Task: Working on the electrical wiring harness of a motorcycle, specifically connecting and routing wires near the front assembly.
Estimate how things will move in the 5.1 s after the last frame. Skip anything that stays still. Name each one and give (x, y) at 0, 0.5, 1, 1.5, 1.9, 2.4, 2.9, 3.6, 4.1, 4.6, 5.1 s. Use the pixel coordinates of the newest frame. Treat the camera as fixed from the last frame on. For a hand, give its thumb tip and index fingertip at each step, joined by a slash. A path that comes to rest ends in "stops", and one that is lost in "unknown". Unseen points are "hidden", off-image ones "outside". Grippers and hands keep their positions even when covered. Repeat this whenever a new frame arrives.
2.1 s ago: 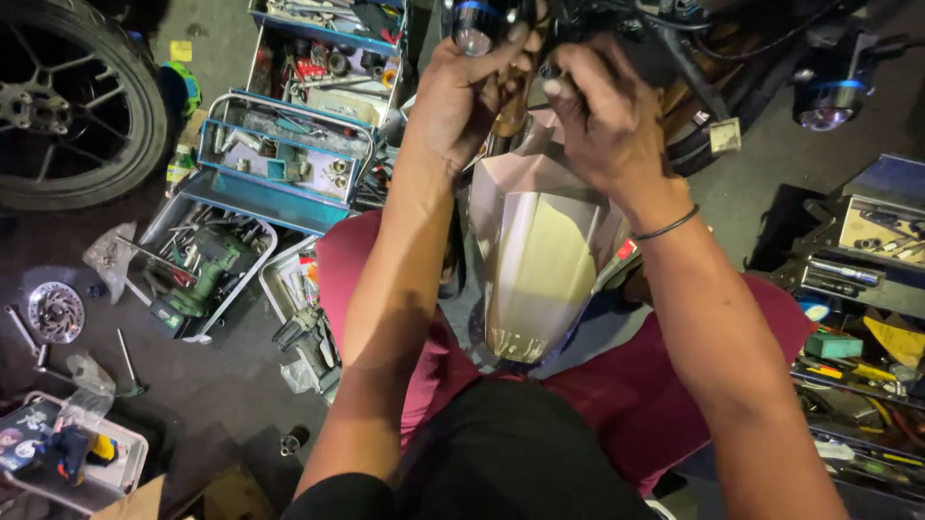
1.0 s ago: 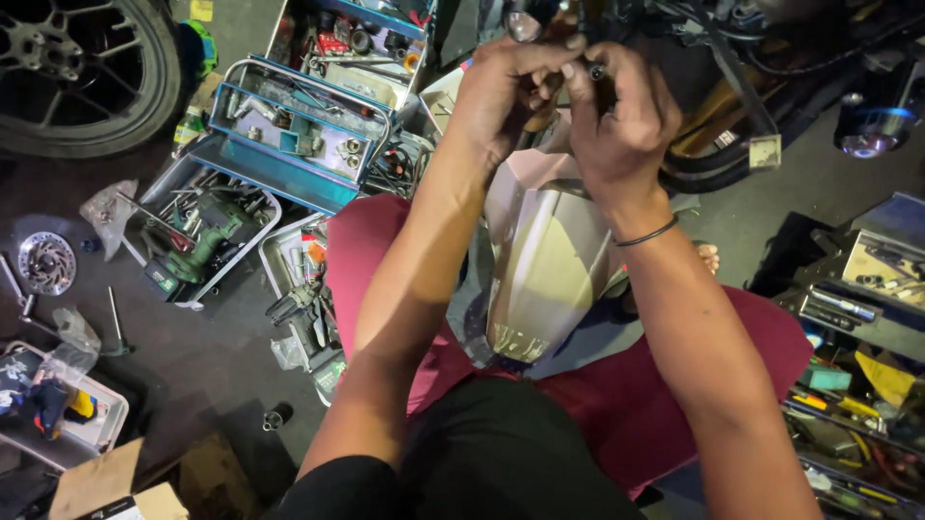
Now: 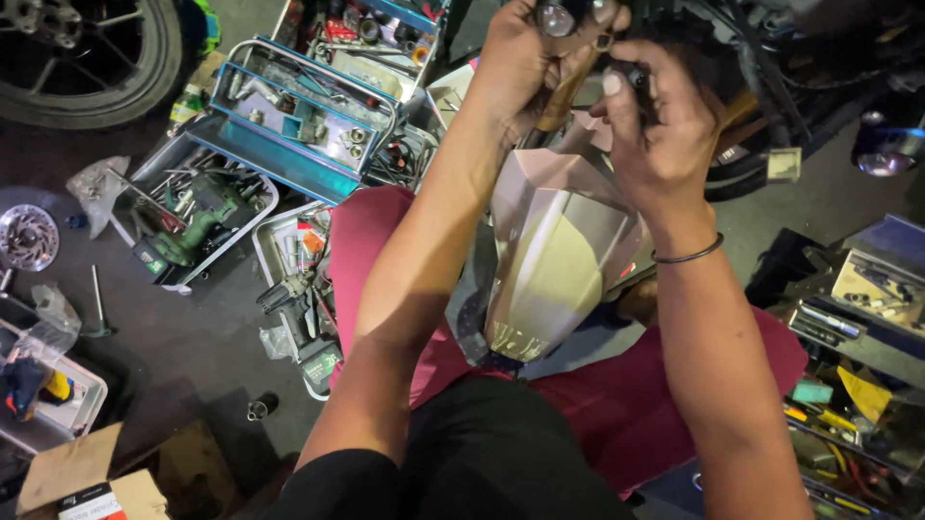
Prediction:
black harness lead with round connector: (637, 79) (635, 56) (639, 52) (645, 56) (641, 59) (630, 52) (620, 51) (616, 48) (612, 48) (611, 44) (616, 42)
left hand: (612, 14)/(602, 7) (601, 30)/(594, 20) (597, 35)/(592, 26) (603, 33)/(596, 31) (600, 34)/(597, 31) (599, 45)/(591, 40) (608, 39)/(563, 73) (559, 54)/(525, 61) (565, 42)/(531, 49) (586, 51)/(543, 54) (593, 43)/(564, 36)
right hand: (615, 77)/(616, 53) (623, 70)/(633, 64) (628, 66)/(626, 46) (637, 69)/(639, 25) (641, 82)/(633, 36) (626, 71)/(632, 40) (616, 66)/(630, 60) (614, 61)/(635, 17) (613, 61)/(633, 41) (607, 52)/(639, 55) (612, 60)/(642, 62)

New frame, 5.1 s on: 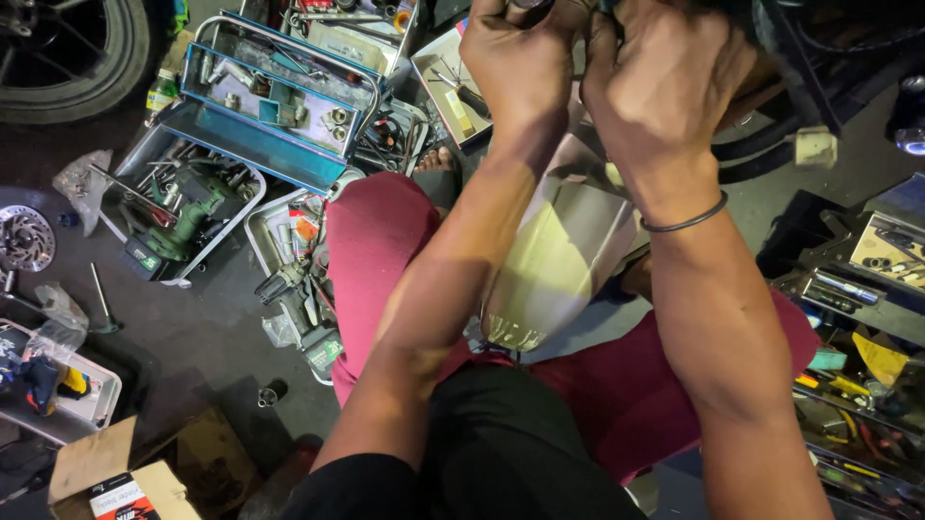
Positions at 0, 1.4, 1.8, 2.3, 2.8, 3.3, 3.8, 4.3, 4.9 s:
left hand: (578, 10)/(544, 4) outside outside (548, 1)/(531, 14) outside/(543, 17) outside/(559, 28) outside outside outside
right hand: (601, 30)/(636, 30) (608, 18)/(597, 37) (612, 14)/(617, 64) (603, 14)/(585, 12) (601, 21)/(593, 20) (599, 26)/(602, 15) (602, 28)/(610, 16) (603, 23)/(613, 17) (603, 18)/(611, 3)

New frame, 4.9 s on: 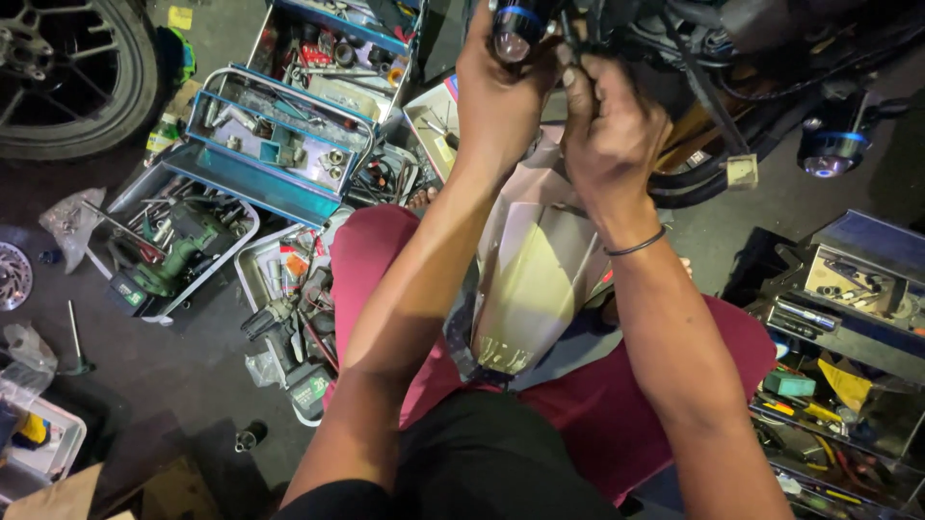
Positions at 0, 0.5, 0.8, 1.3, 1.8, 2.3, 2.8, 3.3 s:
black harness lead with round connector: (574, 55) (574, 52) (571, 49) (581, 60) (579, 59) (577, 51) (579, 85) (579, 52)
left hand: (563, 52)/(535, 19) (559, 55)/(536, 4) (556, 53)/(528, 3) (576, 44)/(572, 43) (583, 32)/(544, 23) (572, 30)/outside outside unknown
right hand: (576, 73)/(582, 61) (573, 69)/(580, 61) (570, 68)/(576, 58) (577, 70)/(579, 55) (574, 68)/(573, 51) (573, 58)/(565, 45) (573, 91)/(588, 97) (577, 65)/(571, 67)

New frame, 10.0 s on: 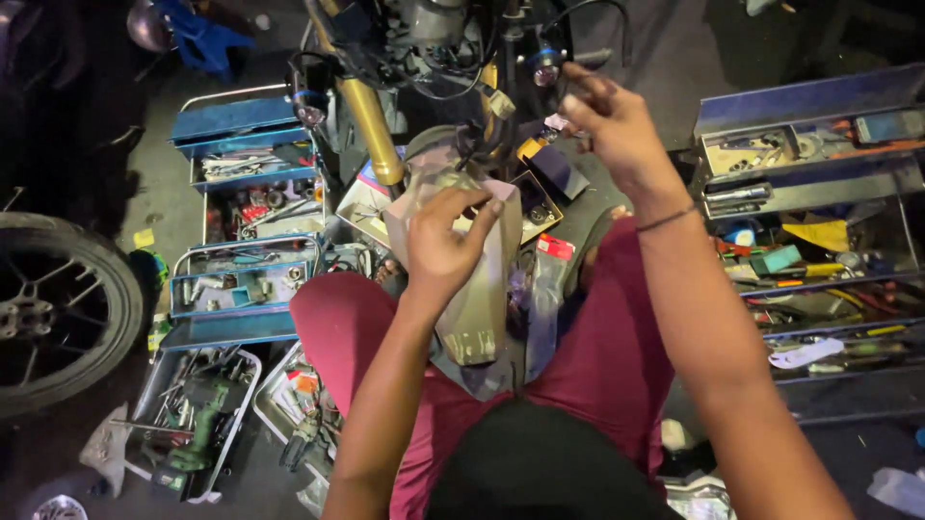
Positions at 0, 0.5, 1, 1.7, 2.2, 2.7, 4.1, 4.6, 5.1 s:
thin black harness wire with connector: (474, 212) (453, 172) (460, 161) (485, 203) hidden hidden (496, 157) (511, 143) (517, 118)
left hand: (495, 206)/(492, 204) (449, 169)/(455, 149) (436, 181)/(452, 163) (479, 209)/(483, 196) (328, 490)/(307, 484) (374, 488)/(323, 471) (486, 150)/(486, 145) (492, 140)/(480, 157) (519, 152)/(535, 143)
right hand: (570, 101)/(570, 73) (543, 151)/(542, 144) (552, 158)/(550, 150) (519, 192)/(510, 180) unknown

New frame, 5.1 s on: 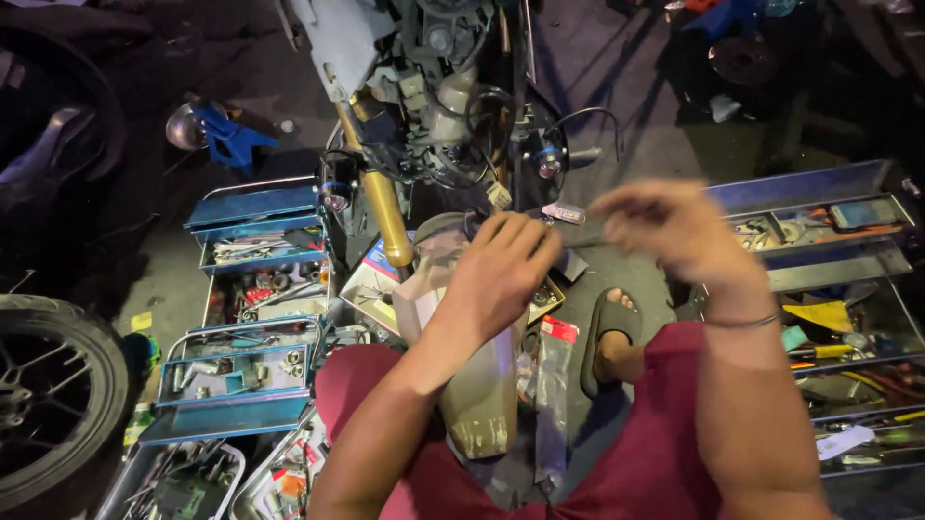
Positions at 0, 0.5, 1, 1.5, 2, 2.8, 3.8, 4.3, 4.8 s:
black spotlight cable with plug: (597, 111) (597, 111) (597, 111) (605, 115) (572, 80) (564, 74) (589, 87) (554, 97) (556, 107)
thin black harness wire with connector: (532, 220) (527, 118) (540, 119) (501, 103) (499, 126) (504, 127) (497, 128) (492, 144) (498, 134)
left hand: (535, 250)/(551, 242) (529, 177)/(536, 159) (511, 149)/(527, 124) (492, 145)/(493, 121) (491, 175)/(488, 136) (501, 158)/(499, 128) (494, 146)/(490, 135) (486, 161)/(484, 146) (494, 170)/(488, 150)
right hand: (611, 216)/(600, 205) (627, 129)/(634, 99) (594, 89)/(597, 82) (623, 122)/(609, 111) (601, 51)/(575, 71) (533, 91)/(516, 85) (590, 85)/(577, 93) (554, 83)/(553, 80) (548, 103)/(555, 101)

